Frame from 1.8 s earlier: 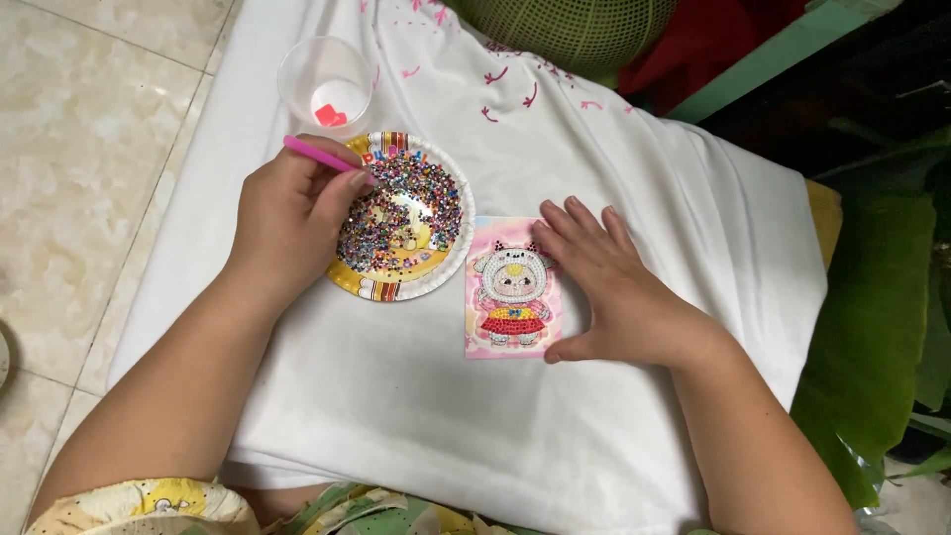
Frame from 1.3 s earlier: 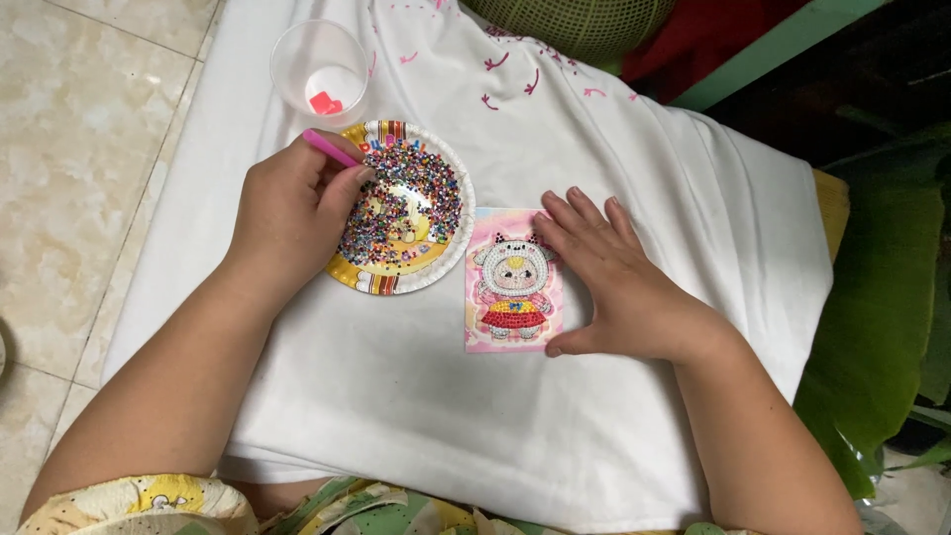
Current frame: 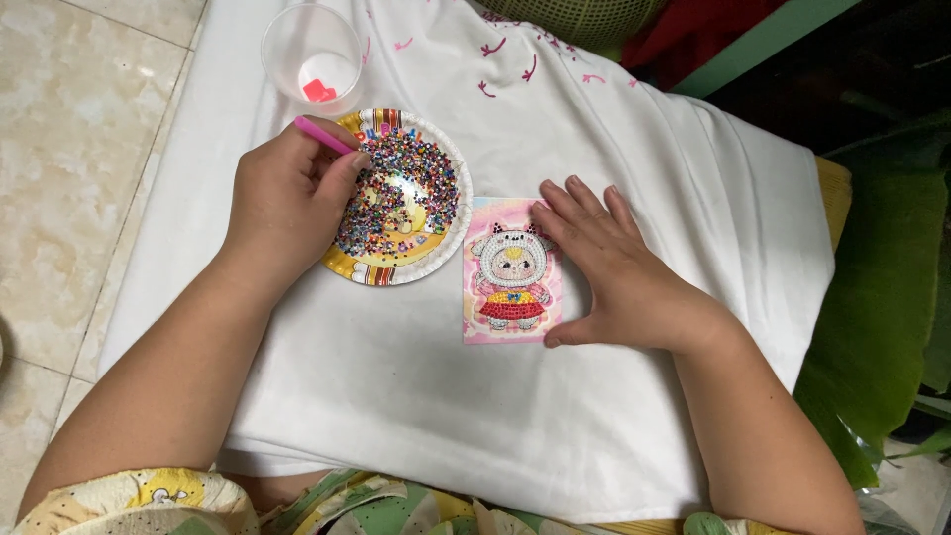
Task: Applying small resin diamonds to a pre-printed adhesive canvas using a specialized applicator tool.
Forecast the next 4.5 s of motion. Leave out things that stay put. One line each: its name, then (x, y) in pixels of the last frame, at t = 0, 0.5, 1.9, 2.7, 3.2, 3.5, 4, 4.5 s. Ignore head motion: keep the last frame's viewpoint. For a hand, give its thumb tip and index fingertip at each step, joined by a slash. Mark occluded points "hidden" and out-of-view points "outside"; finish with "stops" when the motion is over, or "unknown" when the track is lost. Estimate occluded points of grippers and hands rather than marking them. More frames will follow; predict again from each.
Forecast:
pink applicator pen: (328, 140) (356, 175) (404, 216) (327, 140) (303, 131) (311, 132) (328, 134) (316, 127)
left hand: (359, 158)/(355, 153) (401, 199)/(398, 191) (441, 236)/(443, 231) (347, 148)/(369, 167) (335, 143)/(343, 150) (336, 154)/(346, 147) (357, 155)/(356, 148) (350, 145)/(350, 139)

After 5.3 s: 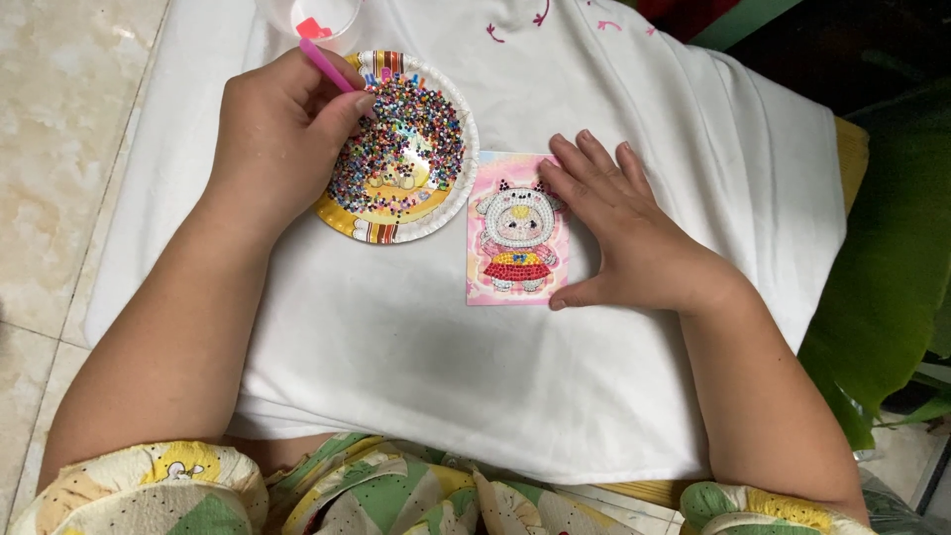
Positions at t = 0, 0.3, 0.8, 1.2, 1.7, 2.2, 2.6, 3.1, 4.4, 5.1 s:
pink applicator pen: (336, 76) (334, 76) (348, 91) (515, 258) (517, 262) (457, 196) (332, 84) (334, 71) (334, 61) (333, 59)
left hand: (363, 97)/(361, 95) (362, 97)/(360, 93) (392, 116)/(386, 106) (529, 277)/(526, 266) (529, 275)/(524, 266) (493, 220)/(488, 210) (345, 71)/(365, 82) (353, 91)/(336, 118) (360, 69)/(362, 75) (359, 68)/(361, 84)

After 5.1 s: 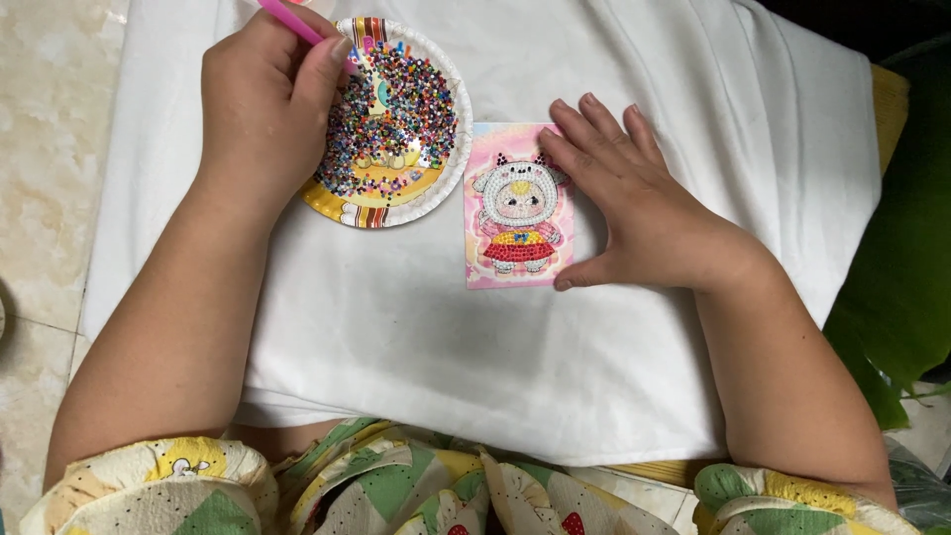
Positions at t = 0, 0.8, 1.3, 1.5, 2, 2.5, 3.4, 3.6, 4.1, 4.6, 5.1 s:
pink applicator pen: (306, 30) (303, 31) (301, 30) (307, 32) (296, 27) (308, 42) (365, 92) (357, 91) (281, 29) (324, 54) (363, 87)
left hand: (335, 39)/(340, 56) (332, 42)/(342, 56) (331, 39)/(342, 51) (335, 42)/(344, 50) (327, 34)/(338, 46) (343, 54)/(350, 68) (386, 91)/(408, 106) (376, 90)/(398, 107) (312, 30)/(326, 50) (351, 67)/(355, 90) (386, 94)/(406, 115)

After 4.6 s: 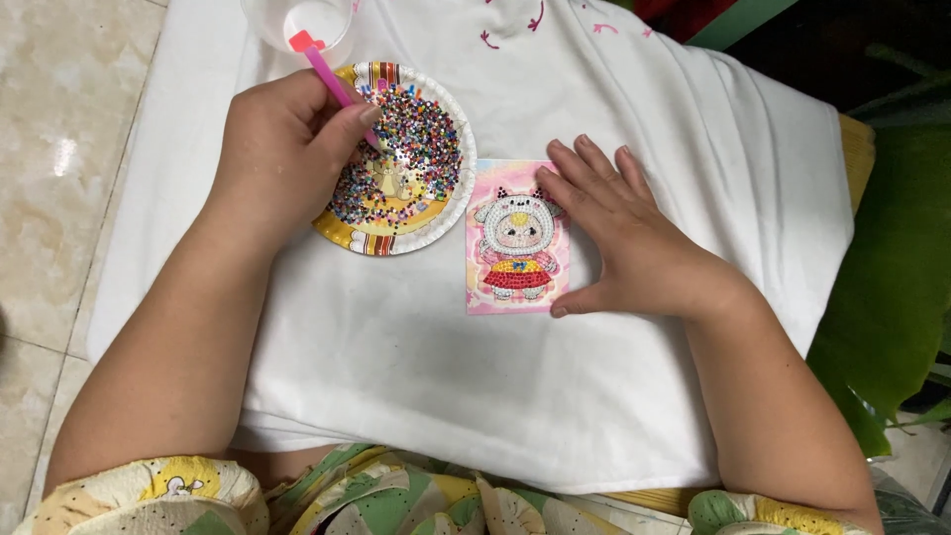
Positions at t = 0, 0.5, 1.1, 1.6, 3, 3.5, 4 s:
pink applicator pen: (343, 97) (377, 127) (405, 137) (398, 140) (346, 92) (298, 62) (317, 73)
left hand: (367, 109)/(370, 129) (399, 134)/(417, 152) (413, 157)/(413, 158) (402, 164)/(416, 148) (354, 110)/(360, 147) (333, 75)/(332, 92) (346, 85)/(346, 96)

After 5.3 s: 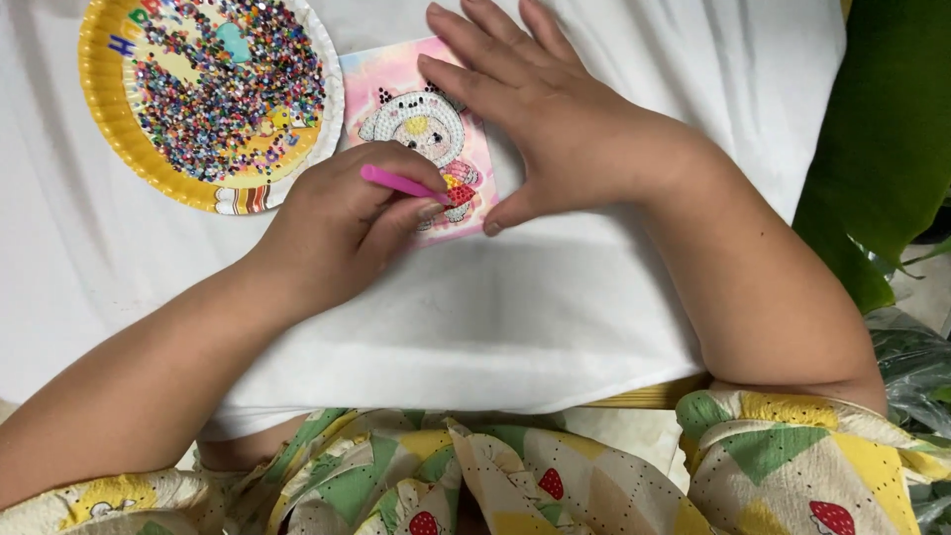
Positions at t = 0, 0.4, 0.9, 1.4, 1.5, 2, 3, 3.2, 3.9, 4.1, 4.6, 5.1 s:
pink applicator pen: (406, 184) (418, 201) (405, 197) (54, 17) (53, 1) (66, 0) outside (283, 121) (419, 190) (420, 191) (82, 19) (105, 24)
left hand: (435, 201)/(440, 192) (442, 212)/(441, 206) (431, 207)/(434, 201) outside/(58, 8) outside/(86, 12) outside/(100, 44) outside/(135, 48) (344, 137)/(334, 130) (452, 204)/(441, 201) (453, 204)/(440, 201) (121, 11)/(149, 43) (116, 7)/(87, 30)

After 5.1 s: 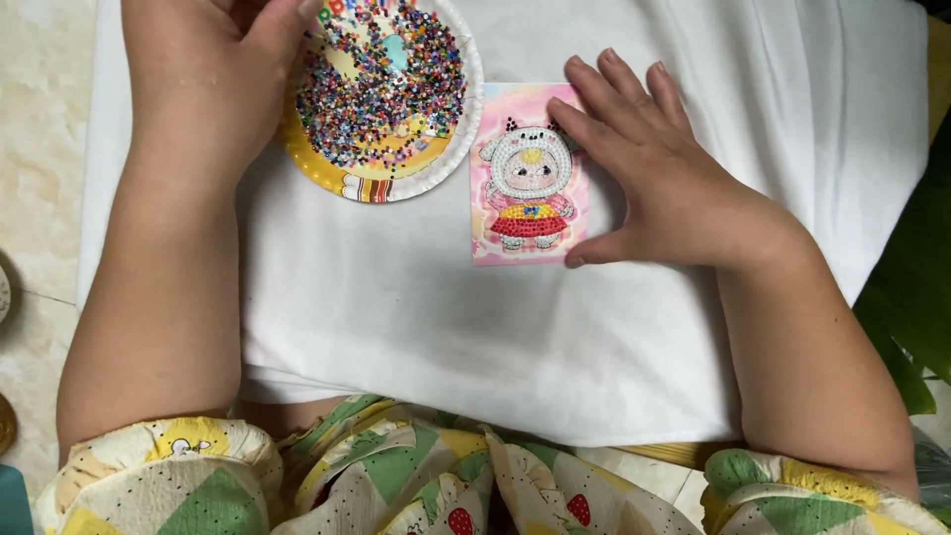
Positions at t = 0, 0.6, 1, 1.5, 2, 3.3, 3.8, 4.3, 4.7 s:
pink applicator pen: (323, 27) (344, 36) (357, 42) (346, 30) (312, 10) hidden hidden hidden hidden
left hand: (302, 5)/(281, 22) (311, 4)/(282, 24) (388, 35)/(383, 52) outside/(363, 37) outside outside/(278, 30) outside/(316, 20) outside/(227, 35) outside/(249, 33)

